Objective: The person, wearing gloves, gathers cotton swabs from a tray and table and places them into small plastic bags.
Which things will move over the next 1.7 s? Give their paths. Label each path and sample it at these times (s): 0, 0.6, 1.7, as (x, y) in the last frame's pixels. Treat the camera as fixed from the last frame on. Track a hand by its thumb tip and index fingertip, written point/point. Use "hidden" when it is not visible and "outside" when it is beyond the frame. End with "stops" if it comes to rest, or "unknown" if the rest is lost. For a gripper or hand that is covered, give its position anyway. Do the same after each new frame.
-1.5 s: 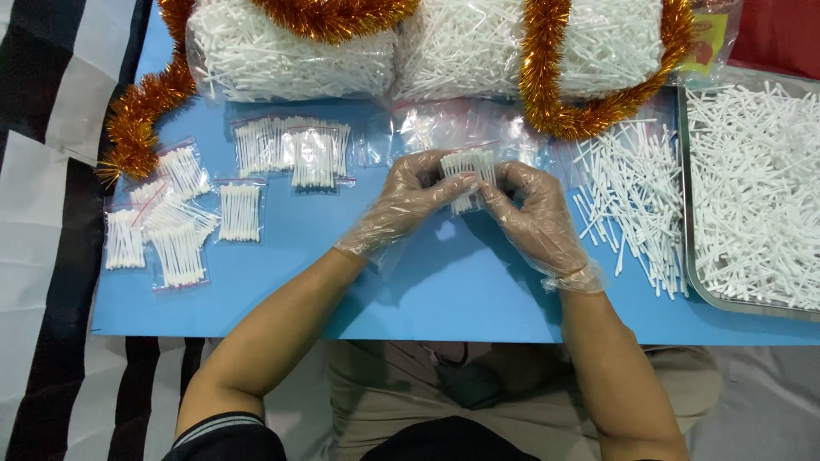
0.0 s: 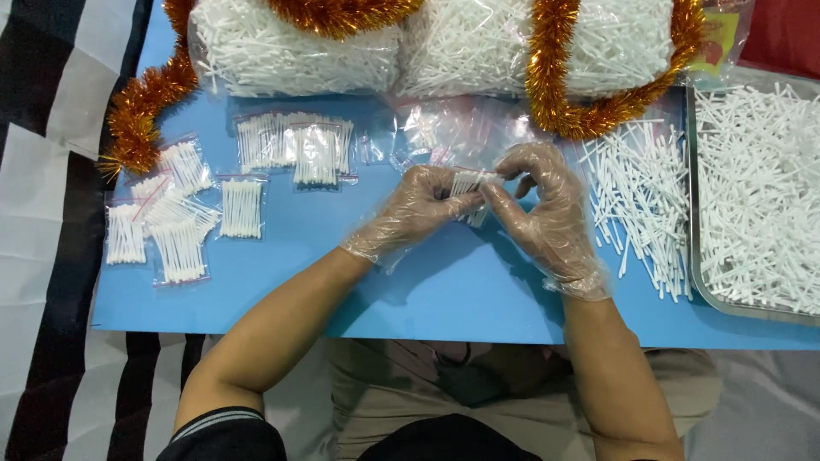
left hand: (483, 202)/(483, 192) (485, 206)/(475, 215) (482, 200)/(475, 202)
right hand: (482, 182)/(496, 168) (476, 185)/(489, 171) (480, 189)/(503, 152)

